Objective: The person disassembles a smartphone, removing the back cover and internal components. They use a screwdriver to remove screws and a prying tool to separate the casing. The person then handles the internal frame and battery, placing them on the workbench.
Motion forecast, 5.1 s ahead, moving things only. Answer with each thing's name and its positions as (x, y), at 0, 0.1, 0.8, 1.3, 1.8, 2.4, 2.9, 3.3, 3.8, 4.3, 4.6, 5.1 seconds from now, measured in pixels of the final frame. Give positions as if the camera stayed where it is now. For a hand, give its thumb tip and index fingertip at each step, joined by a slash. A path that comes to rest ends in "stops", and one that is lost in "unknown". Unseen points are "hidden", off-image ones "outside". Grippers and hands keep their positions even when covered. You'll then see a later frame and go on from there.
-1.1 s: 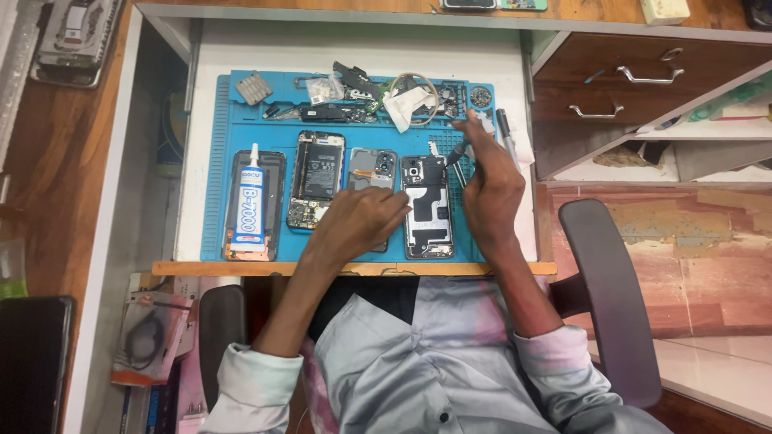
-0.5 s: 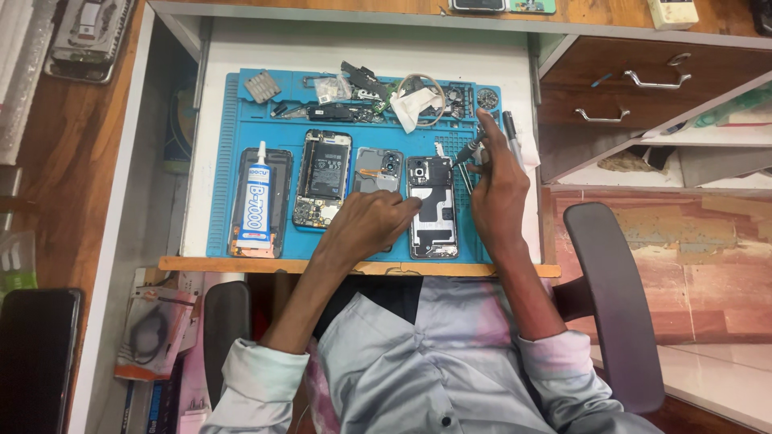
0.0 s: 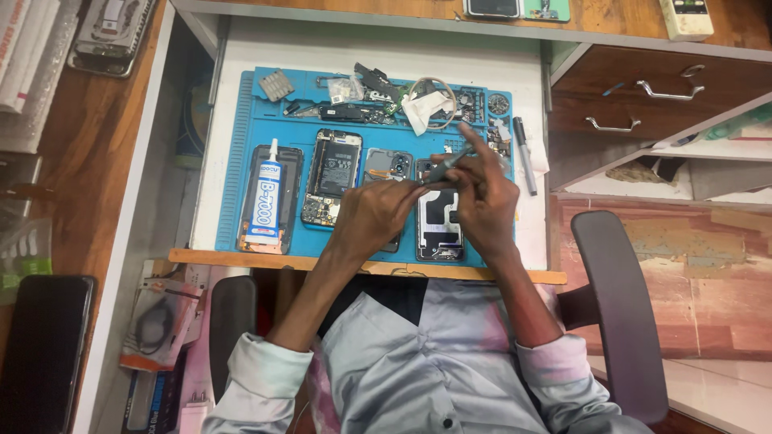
dark grey precision screwdriver: (450, 163) (470, 148) (485, 141) (482, 142) (483, 141) (477, 140) (477, 147) (489, 137) (482, 160) (483, 161) (488, 159) (485, 155)
left hand: (423, 194)/(412, 191) (416, 195)/(400, 196) (399, 201)/(373, 202) (421, 210)/(411, 207) (422, 212)/(414, 209) (424, 211)/(420, 205) (421, 210)/(417, 205) (420, 203)/(416, 195) (431, 217)/(432, 204) stops
right hand: (459, 158)/(469, 109) (475, 150)/(490, 104) (484, 137)/(488, 91) (505, 136)/(490, 94) (479, 142)/(485, 95) (478, 142)/(473, 103) (500, 144)/(488, 98) (480, 133)/(513, 89) (458, 160)/(462, 152) stops

